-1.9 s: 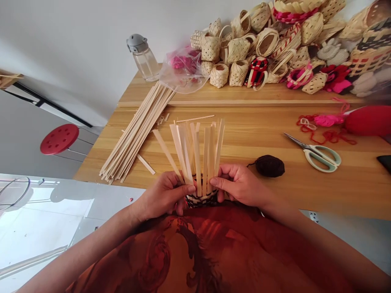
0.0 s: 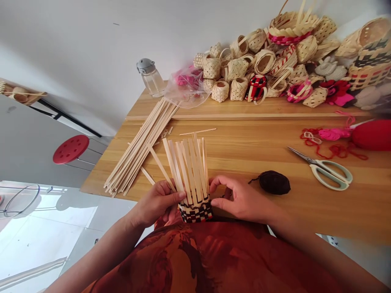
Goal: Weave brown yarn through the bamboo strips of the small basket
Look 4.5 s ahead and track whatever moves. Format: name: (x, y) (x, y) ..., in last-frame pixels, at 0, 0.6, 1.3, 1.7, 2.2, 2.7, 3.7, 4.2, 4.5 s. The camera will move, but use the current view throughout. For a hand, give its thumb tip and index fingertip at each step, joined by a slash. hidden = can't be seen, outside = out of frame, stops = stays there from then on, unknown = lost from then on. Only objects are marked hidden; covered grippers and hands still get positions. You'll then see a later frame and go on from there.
small unfinished bamboo basket: (192, 187) (205, 192) (213, 191) (212, 192) (212, 192) (210, 191) (204, 189) (198, 188) (200, 189)
ball of dark brown yarn: (274, 182) (278, 184) (279, 185) (278, 185) (283, 184) (282, 198) (266, 185) (282, 198) (285, 199)
left hand: (189, 192)/(187, 200) (206, 199)/(199, 205) (214, 202)/(205, 206) (212, 206)/(203, 206) (212, 203)/(202, 206) (209, 204)/(200, 206) (202, 198)/(193, 203) (195, 201)/(188, 203) (196, 199)/(189, 201)
right hand: (212, 202)/(211, 194) (251, 165)/(250, 166) (241, 141)/(242, 143) (234, 137)/(230, 141) (241, 138)/(237, 142) (250, 162)/(245, 167) (273, 221)/(278, 238) (261, 193)/(258, 196) (256, 170)/(253, 171)

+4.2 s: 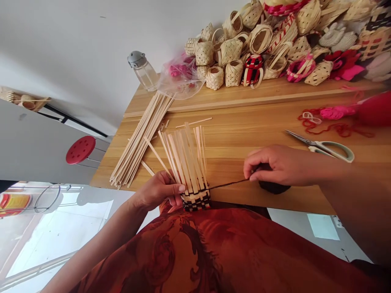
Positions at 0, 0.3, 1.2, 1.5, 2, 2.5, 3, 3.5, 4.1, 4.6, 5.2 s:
small unfinished bamboo basket: (192, 176) (194, 177) (204, 179) (203, 178) (196, 177) (189, 178) (189, 177) (197, 173) (198, 176) (194, 177) (194, 174)
ball of dark brown yarn: (274, 181) (278, 181) (283, 180) (283, 180) (272, 175) (274, 180) stops
left hand: (188, 187)/(184, 190) (190, 185)/(184, 188) (199, 188)/(193, 190) (198, 187)/(191, 190) (192, 185)/(185, 190) (186, 187)/(183, 191) (179, 184)/(178, 190) (180, 167)/(184, 162) (184, 174)/(192, 163) (189, 176)/(193, 152) (194, 184)/(188, 179)
right hand: (253, 176)/(250, 180) (247, 154)/(244, 155) (221, 121)/(222, 124) (237, 130)/(236, 134) (273, 184)/(275, 190) (204, 193)/(205, 187) (204, 185)/(202, 172) (206, 188)/(202, 171) (197, 187)/(198, 184) (192, 191)/(196, 187) (198, 179)/(200, 166)

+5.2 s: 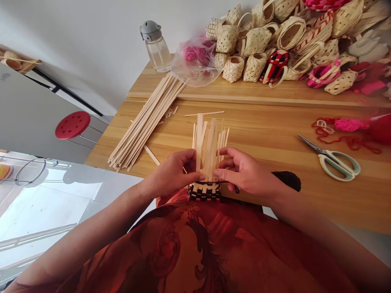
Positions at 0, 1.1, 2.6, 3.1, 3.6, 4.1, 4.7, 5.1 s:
small unfinished bamboo basket: (206, 167) (208, 167) (209, 169) (215, 171) (217, 170) (220, 170) (213, 167) (214, 166)
ball of dark brown yarn: (287, 181) (287, 181) hidden (291, 185) (295, 184) (299, 184) (282, 171) (273, 167)
left hand: (206, 177)/(200, 171) (203, 170)/(202, 156) (206, 182)/(198, 174) (213, 180)/(205, 170) (212, 184)/(204, 181) (213, 181)/(206, 182) (208, 177)/(203, 178) (211, 173)/(203, 175)
right hand: (212, 172)/(213, 159) (208, 185)/(208, 182) (225, 176)/(223, 174) (245, 138)/(243, 140) (246, 143)/(245, 144) (250, 122)/(247, 124) (262, 137)/(257, 135) (266, 205)/(259, 219)

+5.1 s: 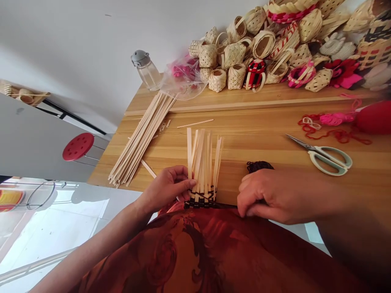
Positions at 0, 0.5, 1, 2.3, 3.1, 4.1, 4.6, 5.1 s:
ball of dark brown yarn: (261, 168) (264, 172) (268, 177) (263, 173) (264, 174) (268, 173) (270, 173) (266, 173)
left hand: (199, 181)/(193, 183) (205, 187)/(201, 179) (206, 186)/(202, 180) (201, 189)/(199, 183) (205, 190)/(201, 187) (208, 192)/(207, 186) (208, 193)/(205, 191) (207, 190)/(202, 188)
right hand: (252, 208)/(246, 223) (228, 171)/(217, 175) (220, 170)/(219, 169) (251, 175)/(246, 178) (247, 159)/(244, 159) (216, 124)/(218, 127) (234, 130)/(235, 132) (234, 134)/(237, 138)

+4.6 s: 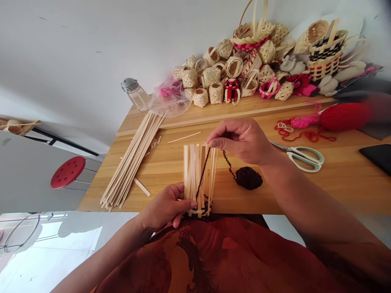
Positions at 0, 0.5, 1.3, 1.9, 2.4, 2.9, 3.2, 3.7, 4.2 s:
small unfinished bamboo basket: (199, 186) (197, 184) (189, 187) (187, 187) (193, 186) stops
ball of dark brown yarn: (249, 177) (249, 178) (242, 165) (249, 159) stops
left hand: (199, 204)/(196, 202) (197, 201)/(193, 200) (190, 196)/(190, 195) (187, 198)/(184, 199) (178, 191)/(182, 182) (183, 208)/(185, 201) (190, 201)/(189, 185) (187, 201)/(186, 200) (186, 201)/(186, 200)
right hand: (209, 145)/(212, 146) (213, 146)/(218, 149) (201, 199)/(198, 195) (206, 202)/(206, 207) (196, 200)/(195, 188) (194, 202)/(200, 202) (190, 204)/(197, 205) (195, 202)/(195, 204) (194, 201)/(199, 203)

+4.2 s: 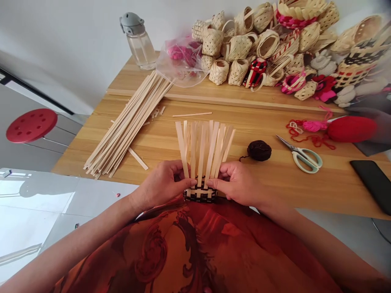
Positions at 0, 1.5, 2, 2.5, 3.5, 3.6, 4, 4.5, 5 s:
small unfinished bamboo basket: (202, 168) (204, 140) (205, 139) (206, 150) (190, 197) (188, 200) (186, 209) (187, 205) (189, 201)
right hand: (205, 182)/(207, 185) (212, 158)/(218, 155) (216, 155)/(217, 149) (222, 155)/(224, 152) (209, 194)/(208, 183) (207, 197)/(206, 186) (203, 201)/(202, 190) (201, 204)/(203, 192) (199, 203)/(205, 196)

